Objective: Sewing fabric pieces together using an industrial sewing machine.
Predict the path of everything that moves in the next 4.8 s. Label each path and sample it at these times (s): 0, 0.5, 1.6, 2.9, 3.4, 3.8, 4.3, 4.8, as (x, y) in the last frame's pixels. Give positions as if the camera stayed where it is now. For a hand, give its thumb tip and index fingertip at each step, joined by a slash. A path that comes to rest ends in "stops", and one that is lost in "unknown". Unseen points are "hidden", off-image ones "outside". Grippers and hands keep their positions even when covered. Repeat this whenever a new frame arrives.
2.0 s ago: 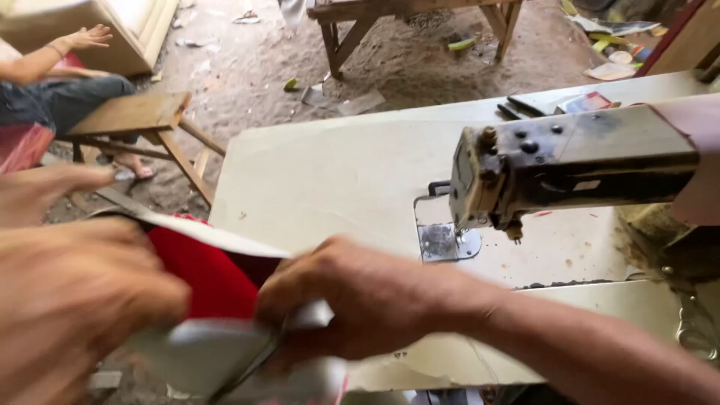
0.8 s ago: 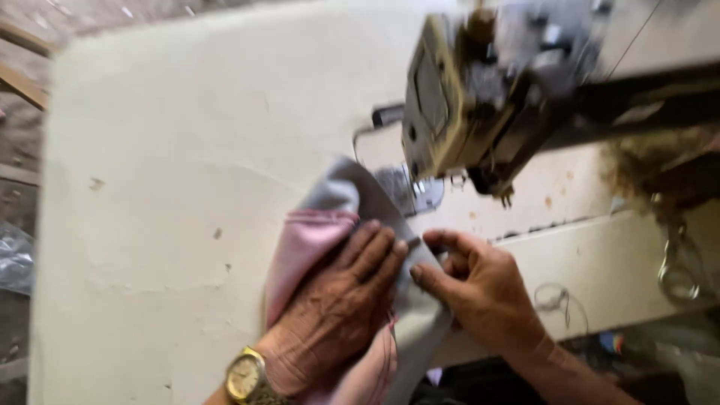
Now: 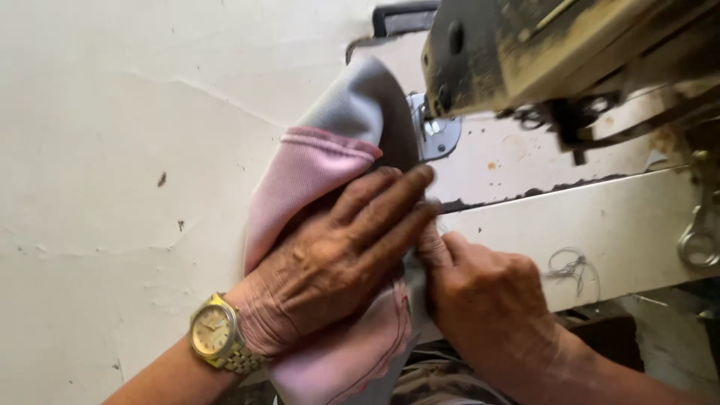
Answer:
pink and grey fabric piece: (338, 236) (351, 239) (343, 260) (335, 227) (340, 234) (352, 201) (352, 192) (350, 189)
left hand: (407, 253)/(428, 202) (385, 243)/(428, 206) (404, 270)/(428, 212) (393, 240)/(422, 194) (400, 255)/(426, 195) (410, 209)/(439, 166) (404, 204)/(443, 158) (403, 212)/(446, 162)
right hand: (439, 260)/(421, 211) (445, 266)/(427, 220) (444, 274)/(425, 218) (435, 249)/(423, 198) (449, 254)/(426, 198) (446, 221)/(433, 165) (451, 214)/(436, 158) (447, 216)/(443, 164)

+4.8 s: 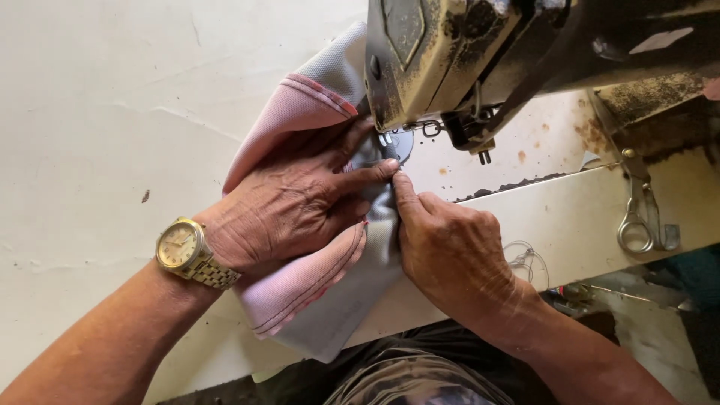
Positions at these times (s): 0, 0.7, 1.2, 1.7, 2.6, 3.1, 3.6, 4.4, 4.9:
pink and grey fabric piece: (317, 194) (318, 189) (318, 189) (318, 189) (322, 194) (315, 185) (327, 190) (329, 186) (327, 184)
left hand: (363, 211)/(395, 164) (358, 207)/(395, 159) (361, 209)/(389, 157) (356, 209)/(390, 161) (361, 205)/(395, 165) (351, 200)/(400, 166) (380, 303)/(388, 205) (411, 265)/(421, 199) (401, 271)/(415, 205)
right hand: (406, 214)/(398, 168) (408, 216)/(397, 170) (409, 212)/(395, 165) (409, 213)/(394, 168) (416, 213)/(399, 168) (410, 201)/(400, 164) (406, 227)/(397, 226) (433, 278)/(413, 206) (415, 264)/(404, 211)

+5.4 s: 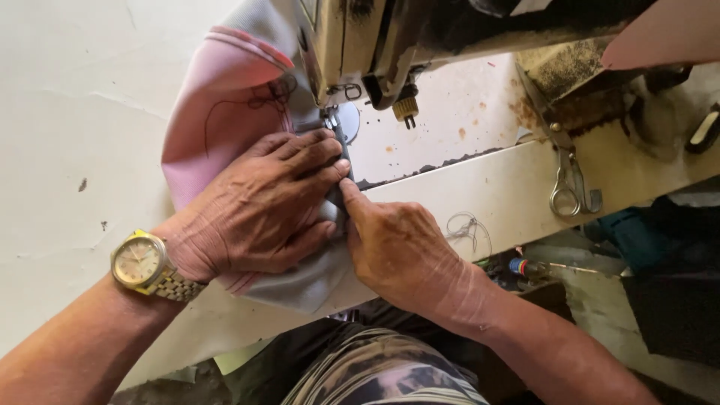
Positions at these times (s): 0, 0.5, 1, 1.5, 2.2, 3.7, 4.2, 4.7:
pink and grey fabric piece: (261, 152) (257, 142) (266, 148) (303, 170) (278, 168) (297, 160) (283, 161) (282, 153)
left hand: (335, 227)/(348, 166) (335, 225)/(345, 158) (318, 213)/(332, 187) (347, 271)/(322, 258) (346, 237)/(351, 198) (364, 254)/(364, 198) (353, 256)/(346, 205) (357, 246)/(346, 191)
right hand: (357, 223)/(341, 175) (353, 213)/(341, 166) (328, 260)/(319, 252) (376, 280)/(378, 239) (362, 268)/(353, 221) unknown

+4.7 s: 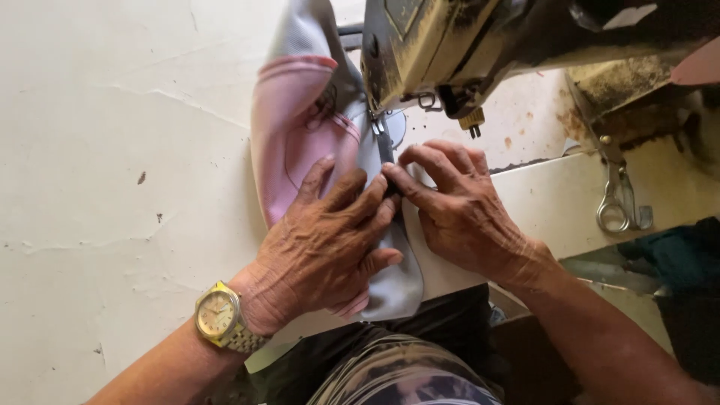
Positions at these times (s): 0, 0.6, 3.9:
pink and grey fabric piece: (330, 160) (337, 136) (356, 132)
metal scissors: (610, 155) (610, 155) (644, 104)
left hand: (400, 259)/(392, 202) (402, 208)/(394, 158) (362, 52)/(361, 47)
right hand: (425, 193)/(386, 169) (422, 219)/(430, 167) outside

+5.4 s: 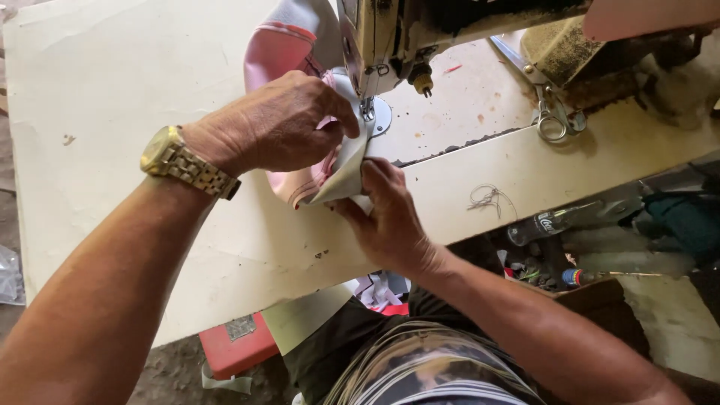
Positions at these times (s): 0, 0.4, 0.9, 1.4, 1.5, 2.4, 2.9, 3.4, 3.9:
pink and grey fabric piece: (309, 101) (328, 159) (316, 137) (310, 129) (310, 129) (308, 115) (299, 86) (301, 89) (327, 154)
left hand: (333, 131)/(356, 139) (367, 188)/(367, 166) (373, 172)/(355, 162) (367, 170)/(367, 147) (367, 172)/(370, 143) (356, 159)/(370, 125) (346, 115)/(365, 93) (345, 133)/(353, 141) (374, 212)/(350, 189)
right hand: (333, 198)/(344, 186) (377, 228)/(379, 209) (380, 194)/(385, 153) (386, 195)/(375, 156) (387, 194)/(374, 156) (383, 172)/(369, 133) (372, 132)/(360, 98) (334, 200)/(328, 175) (368, 224)/(355, 216)

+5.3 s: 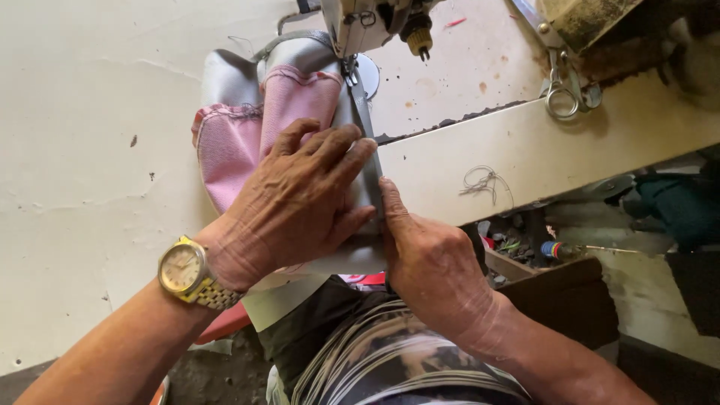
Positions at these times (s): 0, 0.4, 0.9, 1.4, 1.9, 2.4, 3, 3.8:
pink and grey fabric piece: (292, 152) (290, 144) (285, 144) (265, 107) (254, 96) (280, 89) (318, 180) (309, 164)
left hand: (371, 213)/(369, 157) (370, 212)/(369, 161) (365, 205)/(369, 153) (351, 155)/(363, 102) (334, 143)/(337, 137) (364, 153)/(320, 170) (367, 218)/(357, 156) (355, 214)/(364, 160)
right hand: (403, 234)/(387, 178) (386, 225)/(372, 180) (381, 213)/(372, 172) (369, 166)/(360, 126) (362, 162)/(364, 135) (289, 207)/(331, 210) (364, 234)/(385, 182) (380, 242)/(373, 190)

